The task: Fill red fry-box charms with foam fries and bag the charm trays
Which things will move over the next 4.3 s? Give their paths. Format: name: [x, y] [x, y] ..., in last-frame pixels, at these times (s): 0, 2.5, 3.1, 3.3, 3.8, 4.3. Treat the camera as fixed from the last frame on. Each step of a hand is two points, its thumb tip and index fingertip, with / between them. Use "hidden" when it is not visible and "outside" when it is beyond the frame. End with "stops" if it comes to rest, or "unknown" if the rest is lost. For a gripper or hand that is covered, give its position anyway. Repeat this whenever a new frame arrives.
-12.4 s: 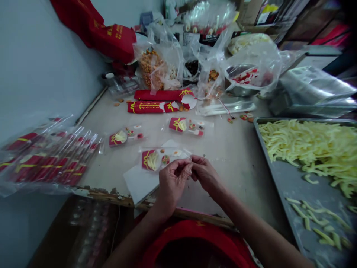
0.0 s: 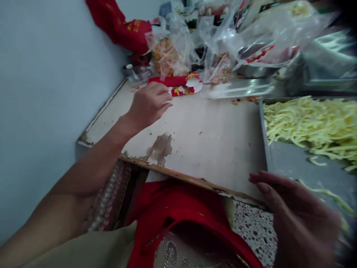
stack of clear plastic trays: hidden outside [337, 39] [307, 43] [123, 123] [125, 117]
left hand: [172, 104]/[170, 100] [165, 123]/[168, 122] [211, 122]/[215, 125] [219, 111]/[217, 107] [118, 120]/[121, 125] [93, 123]/[92, 126]
right hand: [262, 187]/[264, 176] [297, 146]/[291, 140] [321, 63]/outside [287, 80]/[334, 39] [126, 130]/[136, 107] [123, 116]/[131, 115]

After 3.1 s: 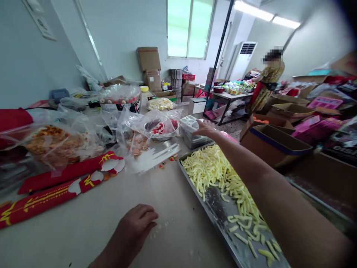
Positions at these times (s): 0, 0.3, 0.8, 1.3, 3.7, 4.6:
stack of clear plastic trays: [191, 124] [181, 135] hidden outside outside hidden
left hand: [151, 220]/[157, 219] [153, 209]/[149, 198] unknown
right hand: [193, 133]/[198, 118] [186, 153]/[191, 129] outside outside outside/[65, 262] unknown

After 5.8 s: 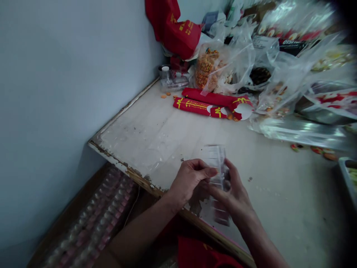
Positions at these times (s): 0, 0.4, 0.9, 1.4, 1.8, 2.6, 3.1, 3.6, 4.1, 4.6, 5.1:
stack of clear plastic trays: [216, 182] [261, 188] [241, 187] [207, 175] [230, 186] [306, 248] outside outside outside outside [337, 164]
clear plastic tray: hidden [198, 180] [198, 182] [183, 171] [180, 173] hidden hidden hidden hidden hidden hidden
clear plastic tray: hidden hidden hidden hidden hidden hidden [261, 208] [264, 215] [267, 224] hidden hidden
clear plastic tray: hidden hidden hidden hidden hidden hidden hidden hidden [326, 239] [324, 257] [324, 257]
left hand: [220, 168]/[208, 175] [188, 156]/[184, 157] [179, 178]/[177, 172] [172, 167]/[174, 161] [218, 177]/[213, 172] [240, 196]/[234, 184] [297, 213]/[267, 199] outside [339, 232]/[305, 207] outside [271, 134]/[261, 139]
right hand: [205, 182]/[222, 160] [248, 183]/[252, 171] [231, 178]/[227, 169] [200, 173]/[198, 158] [217, 187]/[229, 162] [288, 247]/[293, 208] [356, 255]/[342, 230] [304, 264]/[346, 231] outside outside [312, 171]/[319, 154]

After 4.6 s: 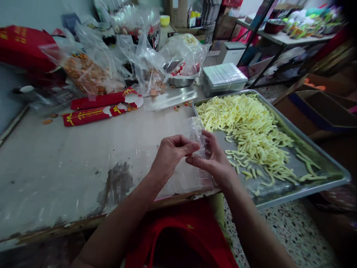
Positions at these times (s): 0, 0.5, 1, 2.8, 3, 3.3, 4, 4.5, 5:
stack of clear plastic trays: [200, 149] [169, 113] [172, 115] [117, 119] [24, 121] outside [57, 127] [27, 132] [80, 128]
clear plastic tray: hidden [131, 125] [198, 159] hidden hidden hidden hidden hidden hidden
clear plastic tray: hidden hidden hidden hidden hidden hidden [14, 158] outside hidden
left hand: [202, 143]/[194, 150] [120, 115]/[117, 123] [180, 170]/[181, 162] [91, 126]/[99, 126] [16, 130]/[36, 132] outside outside [13, 128]/[25, 133] [24, 132]/[18, 138]
right hand: [186, 158]/[199, 132] [163, 124]/[164, 112] [205, 169]/[204, 168] [126, 130]/[123, 100] [63, 145]/[61, 108] [3, 132]/[36, 111] [53, 132]/[70, 120] [31, 150]/[53, 120] [69, 135]/[87, 120]

